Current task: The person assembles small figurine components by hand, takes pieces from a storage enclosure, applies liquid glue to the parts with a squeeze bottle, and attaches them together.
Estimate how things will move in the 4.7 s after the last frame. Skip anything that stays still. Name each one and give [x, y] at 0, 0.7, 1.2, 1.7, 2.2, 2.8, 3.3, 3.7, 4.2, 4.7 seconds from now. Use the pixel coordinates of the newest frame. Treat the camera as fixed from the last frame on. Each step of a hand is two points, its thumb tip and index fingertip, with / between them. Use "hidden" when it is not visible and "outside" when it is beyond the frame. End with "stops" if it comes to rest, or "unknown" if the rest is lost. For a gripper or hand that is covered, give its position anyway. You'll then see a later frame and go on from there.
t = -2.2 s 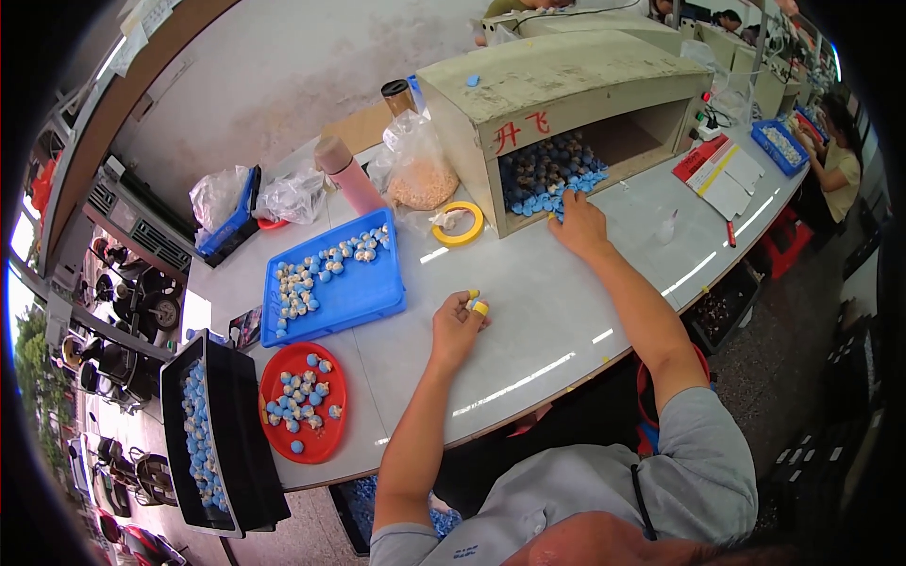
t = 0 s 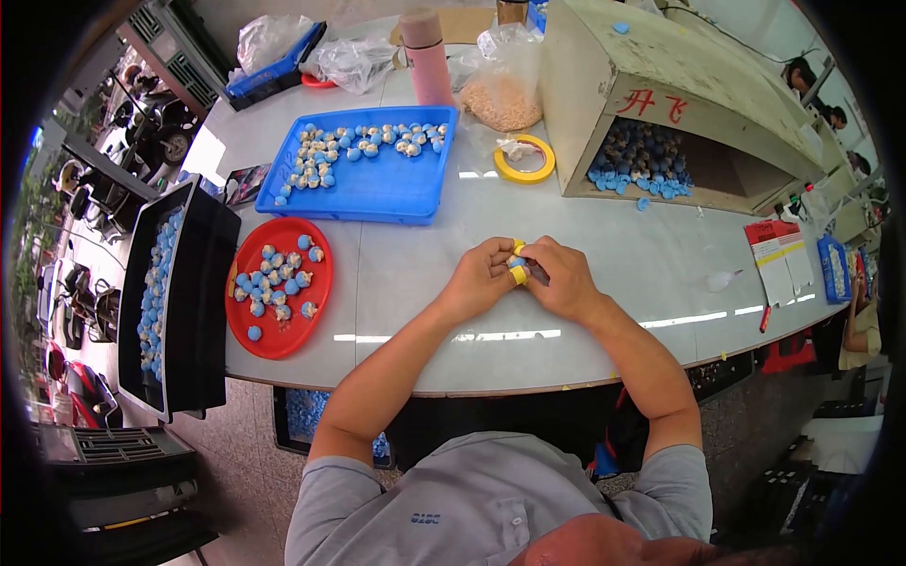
translucent glue squeeze bottle: [721, 280] [721, 280] [721, 280] [713, 275] [571, 263] [562, 285] [561, 289] [561, 291] [560, 293] [554, 301]
left hand: [523, 269]/[520, 242] [521, 258]/[525, 250] [508, 264]/[510, 254] [519, 276]/[523, 264] [522, 273]/[522, 264] [523, 283]/[527, 268] [524, 280]/[528, 271] [524, 276]/[525, 268] stops
right hand: [526, 275]/[527, 253] [528, 273]/[525, 247] [652, 264]/[665, 256] [700, 273]/[713, 272] [559, 268]/[564, 244] [550, 288]/[560, 272] [546, 289]/[554, 274] [547, 290]/[555, 278] [545, 292]/[553, 281] [540, 298]/[548, 288]

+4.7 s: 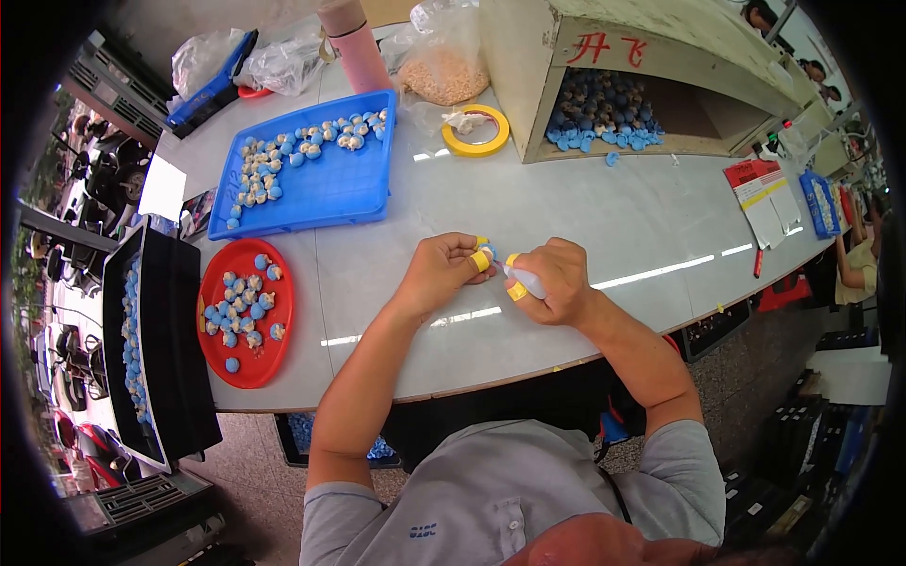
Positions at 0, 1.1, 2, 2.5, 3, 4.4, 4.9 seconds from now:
translucent glue squeeze bottle: [528, 280] [531, 276] [539, 265] [532, 267] [556, 247] [699, 232] [699, 232]
right hand: [513, 278]/[519, 267] [516, 273]/[522, 262] [525, 264]/[532, 251] [517, 268]/[523, 252] [544, 248]/[558, 229] [624, 165]/[626, 157] [600, 170]/[602, 159]

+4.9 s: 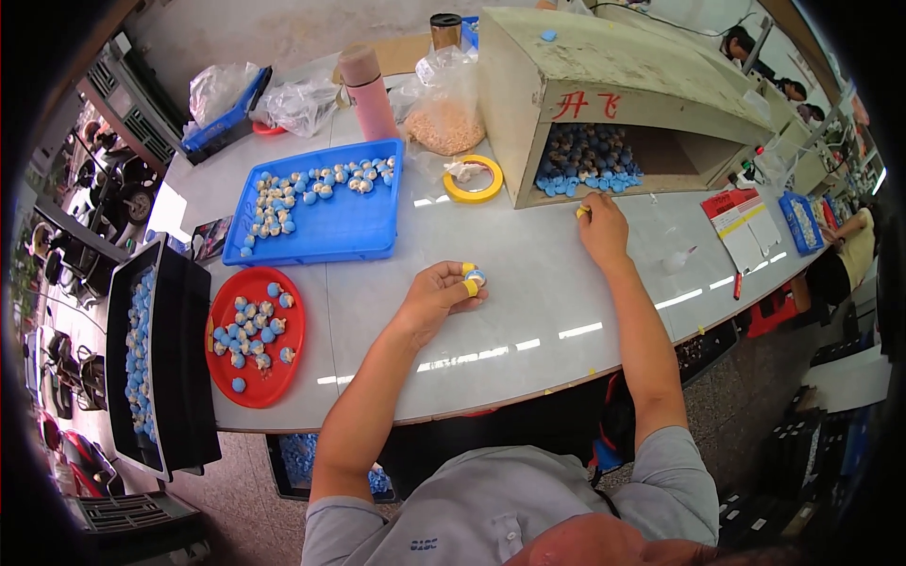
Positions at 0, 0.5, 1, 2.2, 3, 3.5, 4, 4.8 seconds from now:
small blue figurine hair piece: [588, 207] [582, 212] [478, 264] [484, 270] [483, 270] [485, 273] [481, 269] hidden
right hand: [585, 213]/[587, 203] [571, 217]/[576, 204] [484, 267]/[487, 253] [495, 276]/[489, 251] [497, 271]/[494, 246] [497, 272]/[493, 254] [485, 270]/[489, 272] [485, 266]/[497, 282]

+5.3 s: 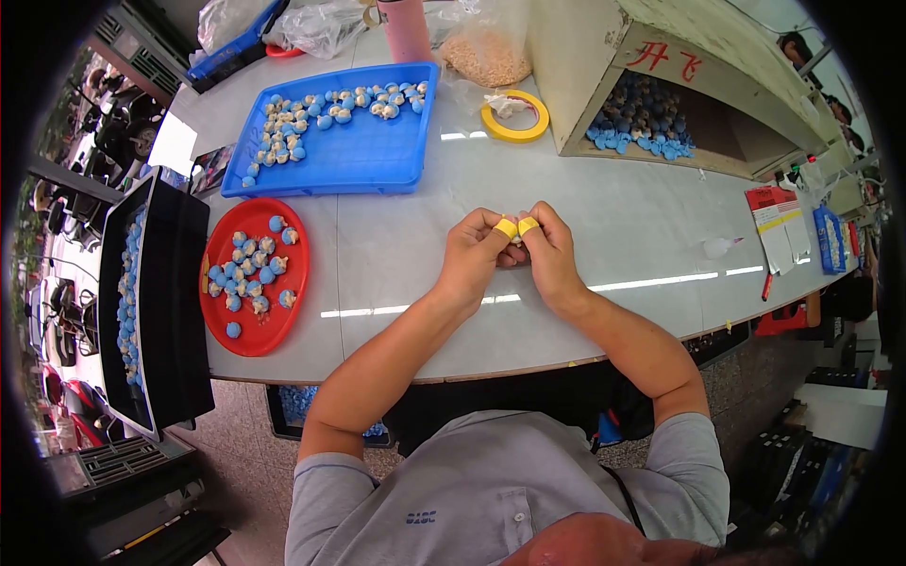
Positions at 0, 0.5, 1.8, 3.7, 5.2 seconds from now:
blue and cream figurine head: [517, 238] [517, 239] [508, 209] [506, 228] [505, 223]
small blue figurine hair piece: hidden hidden [508, 207] [506, 227] [506, 222]
left hand: [512, 217]/[513, 228] [510, 222]/[515, 227] [504, 208]/[502, 202] [498, 234]/[500, 224] [497, 220]/[499, 216]
right hand: [522, 217]/[535, 236] [522, 217]/[537, 237] [527, 206]/[521, 203] [516, 229]/[512, 221] [518, 222]/[510, 215]

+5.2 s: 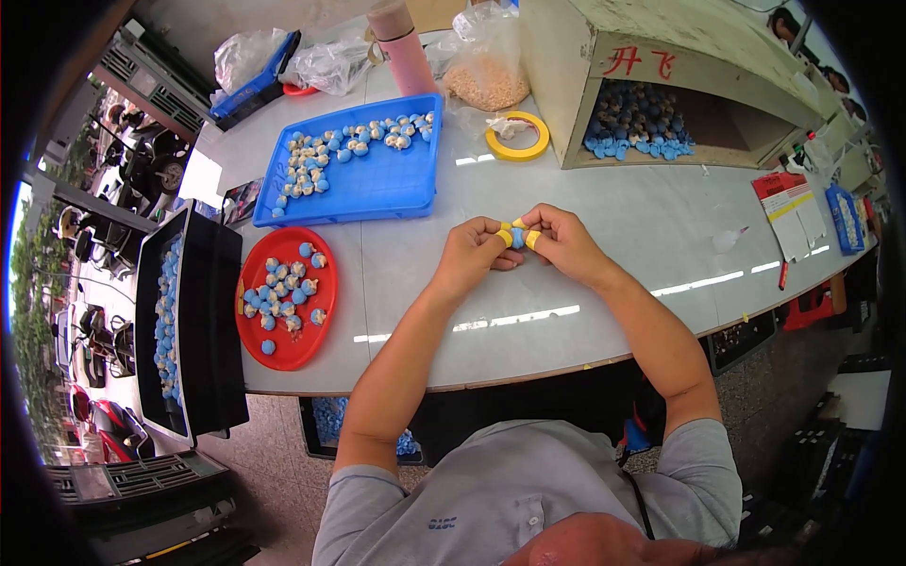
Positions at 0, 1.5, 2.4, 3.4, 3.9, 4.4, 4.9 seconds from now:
blue and cream figurine head: [517, 238] [514, 235] [279, 326] stops
small blue figurine hair piece: [518, 236] [512, 234] [277, 326] stops
left hand: [509, 235]/[512, 231] [521, 242]/[515, 232] [286, 324]/[271, 326] [359, 333]/[330, 322] stops
right hand: [529, 236]/[521, 229] [523, 226]/[522, 229] [530, 217]/[525, 216] [525, 215]/[520, 214] [520, 208]/[519, 209] stops

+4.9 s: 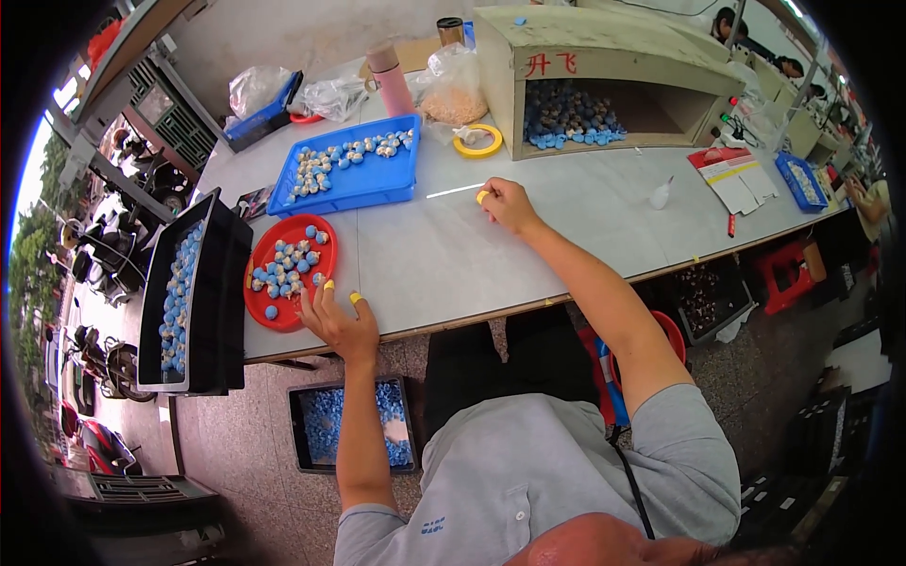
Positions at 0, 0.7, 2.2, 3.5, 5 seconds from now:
translucent glue squeeze bottle: [660, 195] [660, 195] [660, 195] [562, 193] [521, 239]
blue and cream figurine head: hidden hidden [552, 167] [492, 238] [495, 245]
left hand: [352, 298]/[331, 284] [347, 304]/[328, 288] [415, 278]/[391, 256] [490, 237]/[494, 232] [496, 245]/[499, 243]
right hand: [480, 195]/[480, 199] [473, 199]/[473, 203] [549, 175]/[551, 147] [563, 205]/[569, 191] [516, 250]/[523, 238]

